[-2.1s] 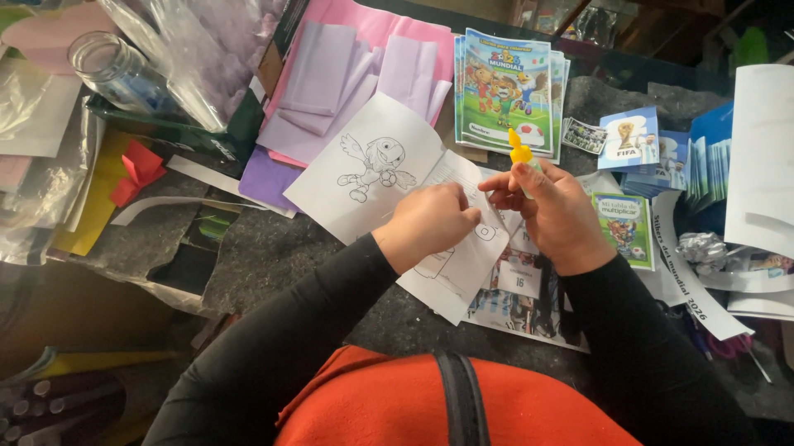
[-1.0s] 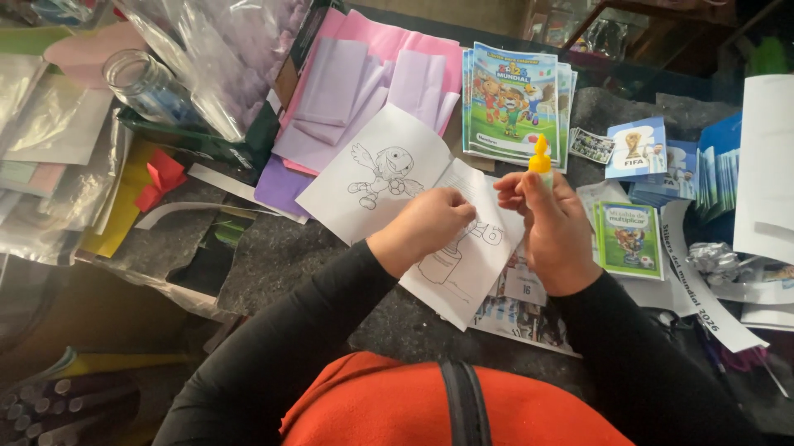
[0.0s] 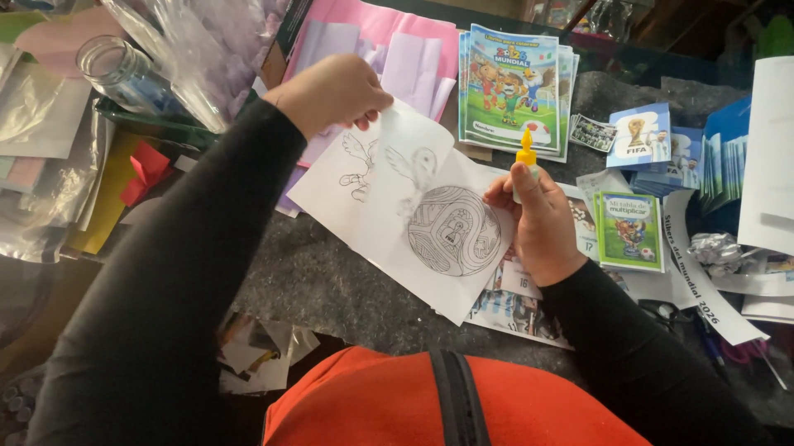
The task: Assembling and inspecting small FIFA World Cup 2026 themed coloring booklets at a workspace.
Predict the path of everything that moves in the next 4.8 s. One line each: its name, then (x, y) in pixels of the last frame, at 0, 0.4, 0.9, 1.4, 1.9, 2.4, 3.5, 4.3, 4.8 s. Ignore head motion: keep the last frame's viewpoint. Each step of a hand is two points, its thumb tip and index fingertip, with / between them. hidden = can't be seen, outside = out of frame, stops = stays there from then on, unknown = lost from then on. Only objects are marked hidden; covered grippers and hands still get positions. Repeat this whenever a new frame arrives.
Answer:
glue bottle with yellow nozzle: (525, 164) (522, 163) (527, 156) (528, 161) (526, 161) (515, 160) (449, 179) (416, 178) (438, 151)
left hand: (385, 100)/(376, 114) (385, 72)/(379, 75) (400, 264)/(400, 224) (396, 237)/(409, 194) (435, 260)/(431, 204) (425, 284)/(414, 226) (421, 302)/(440, 257) stops
right hand: (525, 170)/(510, 188) (521, 171)/(508, 190) (526, 166)/(503, 185) (527, 171)/(512, 190) (525, 170)/(511, 189) (511, 172)/(495, 181) (441, 192)/(447, 167) (404, 178)/(423, 177) (423, 151)/(448, 153)

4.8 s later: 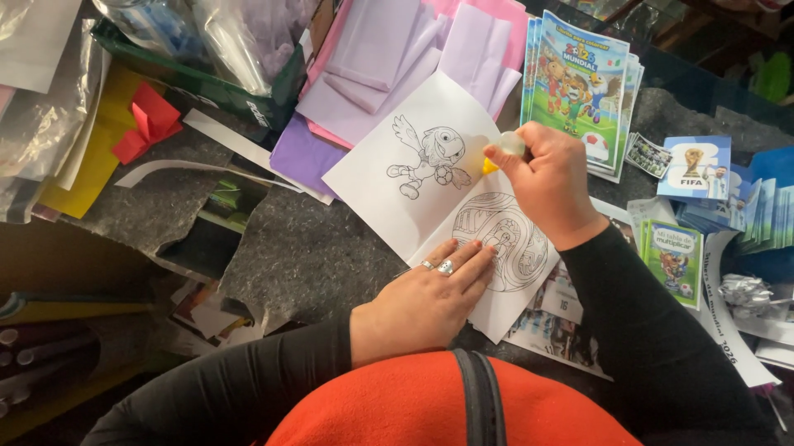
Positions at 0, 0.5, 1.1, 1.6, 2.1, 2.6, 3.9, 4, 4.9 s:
glue bottle with yellow nozzle: (505, 151) (522, 133) (515, 143) (478, 184) (437, 220) (428, 235) (506, 147) (507, 143) (639, 167)
left hand: (462, 313)/(487, 267) (463, 315)/(489, 269) (462, 312)/(490, 268) (462, 315)/(487, 268) (460, 317)/(480, 280) (456, 319)/(472, 289) (463, 315)/(485, 273) (462, 314)/(487, 271) (464, 314)/(493, 266)
right hand: (489, 148)/(516, 155) (503, 131)/(531, 135) (498, 141)/(528, 148) (462, 182)/(489, 186) (424, 223)/(440, 221) (413, 244)/(424, 239) (489, 148)/(520, 149) (491, 146)/(522, 145) (663, 158)/(646, 158)

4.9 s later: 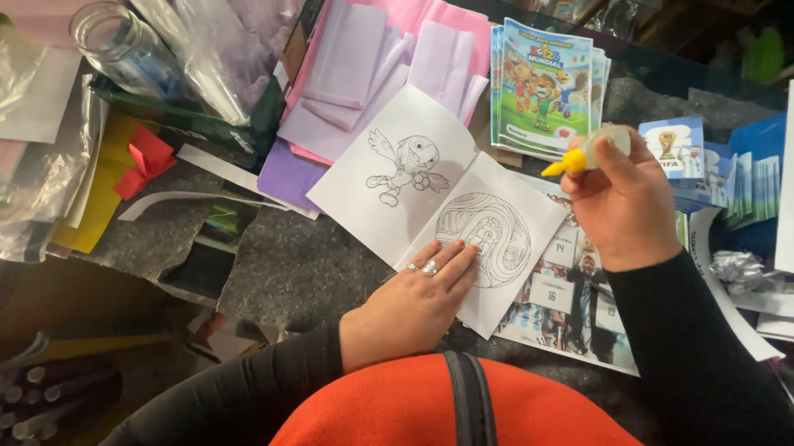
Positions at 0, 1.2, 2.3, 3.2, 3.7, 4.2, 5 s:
glue bottle with yellow nozzle: (594, 151) (570, 173) (589, 160) (570, 169) stops
left hand: (449, 310)/(472, 261) (524, 311)/(482, 269) (535, 296)/(482, 259) (445, 186)/(420, 187) (400, 167)/(405, 114) (464, 264)/(452, 204) (458, 299)/(474, 256)
right hand: (613, 140)/(600, 141) (553, 187)/(570, 181) (581, 172)/(561, 180) (561, 179)/(541, 190) (560, 179)/(539, 188) (560, 182)/(538, 191) (554, 183)/(537, 189)

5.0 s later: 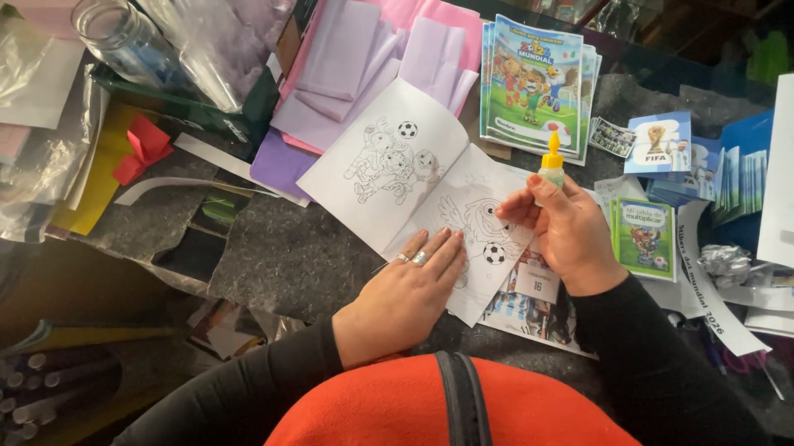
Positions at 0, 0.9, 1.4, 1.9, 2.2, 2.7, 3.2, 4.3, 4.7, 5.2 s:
glue bottle with yellow nozzle: (552, 166) (467, 174) (449, 176) (453, 165) (469, 147) (479, 132) (475, 136) (410, 217) (431, 192) (460, 161)
right hand: (540, 178)/(524, 184) (456, 184)/(462, 168) (432, 181)/(458, 177) (437, 169)/(466, 166) (451, 148)/(486, 151) (461, 133)/(490, 132) (459, 139)/(492, 140) (398, 220)/(428, 219) (416, 196)/(437, 194) (442, 164)/(471, 164)

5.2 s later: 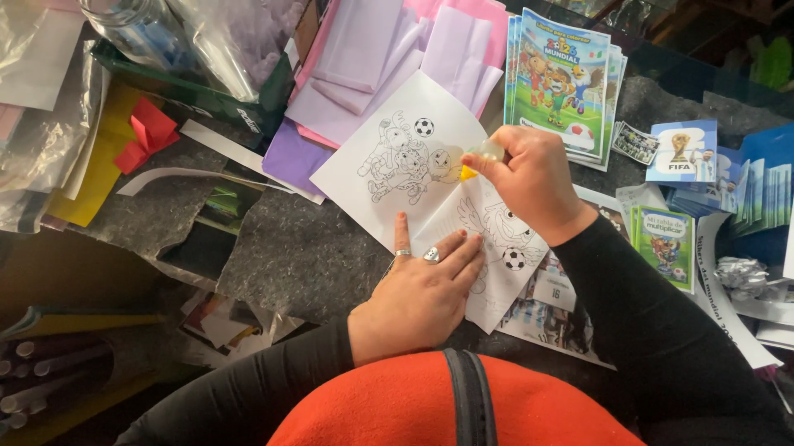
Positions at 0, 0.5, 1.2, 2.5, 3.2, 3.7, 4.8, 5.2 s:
glue bottle with yellow nozzle: (483, 157) (500, 135) (590, 135) (580, 167) (584, 166) (565, 181) (570, 182) (634, 163)
left hand: (459, 297)/(478, 254) (461, 296)/(477, 256) (463, 289)/(480, 255) (529, 310)/(488, 266) (554, 267)/(483, 259) (544, 241)/(484, 228) (534, 239)/(479, 228) (512, 228)/(479, 223)
right hand: (464, 160)/(493, 161) (481, 137)/(519, 141) (608, 125)/(594, 134) (560, 178)/(585, 171) (577, 177)/(564, 188) (551, 201)/(543, 181) (550, 203)/(548, 181) (590, 178)/(620, 163)

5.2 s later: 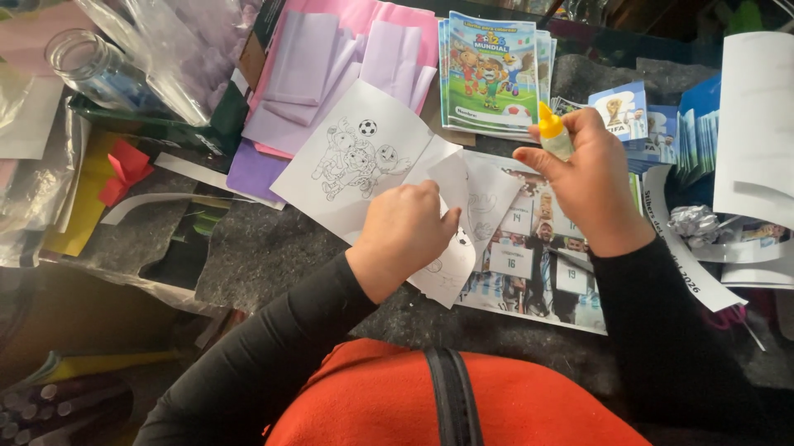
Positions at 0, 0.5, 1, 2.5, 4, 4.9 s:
glue bottle with yellow nozzle: (555, 134) (496, 169) (495, 165) (495, 166) (489, 162) (428, 151)
left hand: (458, 210)/(428, 211) (456, 203)/(428, 210) (421, 191)/(410, 200) (383, 193)/(396, 148) (462, 287)/(454, 221) (461, 290)/(453, 222)
right hand: (517, 153)/(546, 136) (473, 188)/(475, 177) (476, 179)/(474, 175) (476, 179)/(476, 175) (471, 178)/(481, 167) (410, 158)/(433, 149)

